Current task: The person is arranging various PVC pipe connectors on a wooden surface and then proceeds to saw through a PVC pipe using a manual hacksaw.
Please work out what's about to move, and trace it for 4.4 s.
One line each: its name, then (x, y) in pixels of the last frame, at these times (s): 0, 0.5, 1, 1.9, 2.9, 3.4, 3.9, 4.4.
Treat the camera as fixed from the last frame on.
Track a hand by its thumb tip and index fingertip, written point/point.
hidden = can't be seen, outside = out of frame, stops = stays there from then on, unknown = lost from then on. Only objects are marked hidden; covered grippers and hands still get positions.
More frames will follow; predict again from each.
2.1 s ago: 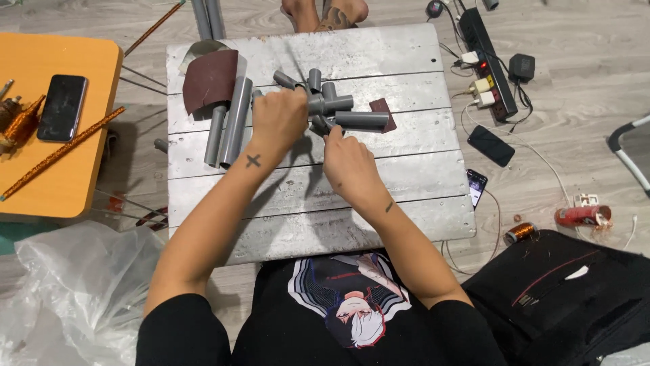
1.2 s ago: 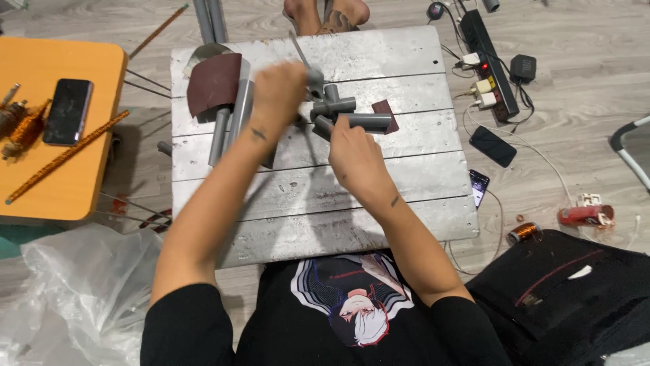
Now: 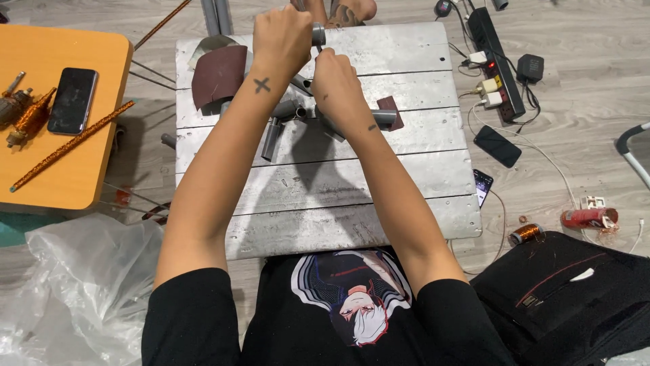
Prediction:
hand saw with black handle: (318, 47) (314, 69) (314, 62) (330, 72) (314, 64) (332, 65) (336, 61) (330, 82)
gray PVC pipe piece: (297, 35) (278, 22) (283, 39) (278, 21) (291, 51) (310, 50) (309, 38) (295, 36)
left hand: (289, 35)/(297, 40) (275, 12)/(288, 14) (277, 37)/(282, 42) (268, 28)/(281, 39) (286, 53)/(288, 51) (305, 49)/(312, 55) (310, 34)/(313, 42) (290, 35)/(296, 40)
right hand: (334, 83)/(326, 78) (330, 107)/(330, 110) (336, 97)/(324, 90) (347, 115)/(347, 110) (333, 94)/(323, 91) (350, 97)/(342, 92) (352, 103)/(345, 100) (361, 138)/(347, 135)

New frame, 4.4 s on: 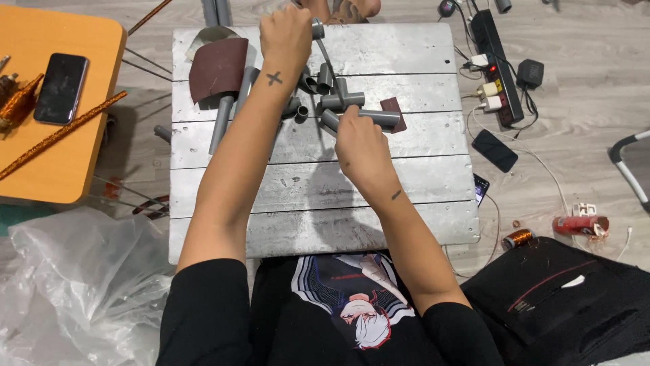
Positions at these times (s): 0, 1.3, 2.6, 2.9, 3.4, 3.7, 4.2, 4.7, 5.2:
hand saw with black handle: (334, 81) (311, 117) (306, 99) (304, 97) (302, 102) (298, 113) (298, 121) (299, 120) (298, 114)
gray PVC pipe piece: (297, 30) (242, 93) (287, 108) (284, 106) (280, 102) (247, 79) (233, 78) (237, 80) (243, 78)
left hand: (291, 29)/(298, 35) (259, 94)/(244, 103) (306, 112)/(291, 122) (299, 109)/(289, 119) (296, 112)/(285, 118) (265, 90)/(259, 98) (246, 84)/(240, 92) (251, 89)/(251, 94) (262, 91)/(261, 94)
right hand: (364, 140)/(350, 136) (343, 140)/(346, 158) (322, 123)/(323, 140) (321, 125)/(320, 141) (320, 128)/(321, 144) (318, 136)/(319, 153) (320, 146)/(329, 167) (317, 140)/(321, 156) (316, 135)/(319, 150)

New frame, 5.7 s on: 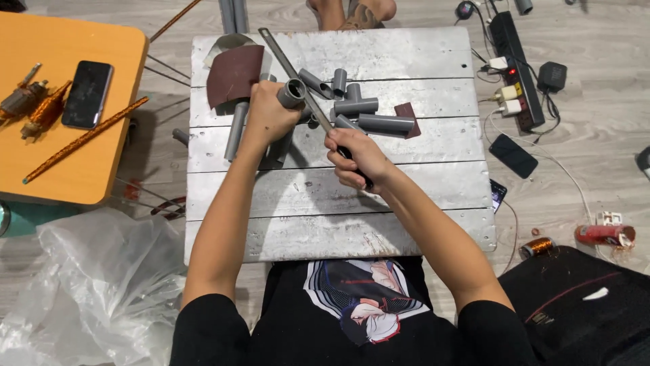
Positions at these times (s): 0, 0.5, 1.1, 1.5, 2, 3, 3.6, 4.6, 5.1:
hand saw with black handle: (316, 109) (318, 107) (319, 117) (321, 118) (325, 115) (319, 119) (329, 127) (320, 142) (313, 162)
gray PVC pipe piece: (285, 99) (289, 97) (291, 101) (295, 94) (302, 86) (303, 94) (306, 104) (288, 99) (263, 85)
left hand: (295, 102)/(288, 111) (299, 102)/(292, 111) (307, 113)/(301, 119) (307, 100)/(301, 108) (308, 93)/(305, 100) (325, 100)/(317, 107) (318, 114)/(315, 118) (298, 110)/(298, 111) (267, 102)/(271, 103)
right hand: (330, 133)/(331, 147) (331, 132)/(333, 146) (330, 136)/(328, 147) (327, 131)/(318, 137) (326, 129)/(316, 134) (316, 139)/(306, 146) (335, 148)/(321, 150) (329, 161)/(320, 169) (320, 180)/(313, 191)

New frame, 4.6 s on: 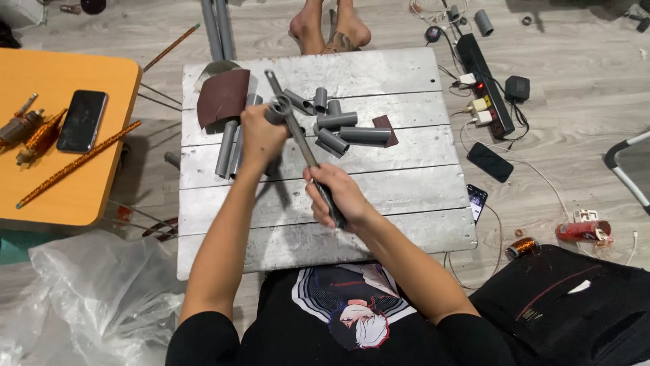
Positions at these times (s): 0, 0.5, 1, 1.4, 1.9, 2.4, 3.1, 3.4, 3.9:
hand saw with black handle: (305, 150) (299, 169) (300, 131) (287, 150) (297, 127) (299, 150) (293, 149) (293, 161) (283, 161)
gray PVC pipe piece: (274, 115) (250, 105) (287, 126) (259, 111) (283, 120) (270, 117) (265, 115) (257, 107) (265, 116)
left hand: (284, 124)/(283, 126) (255, 119)/(258, 120) (294, 134)/(290, 138) (268, 124)/(269, 127) (290, 131)/(286, 133) (282, 125)/(282, 128) (279, 123)/(278, 126) (264, 120)/(262, 124) (275, 115)/(270, 128)
right hand: (313, 167)/(306, 175) (306, 185)/(300, 196) (306, 149)/(299, 156) (297, 170)/(291, 180) (303, 145)/(296, 152) (305, 168)/(298, 177) (302, 171)/(295, 179) (300, 180)/(293, 189) (295, 181)/(287, 191)

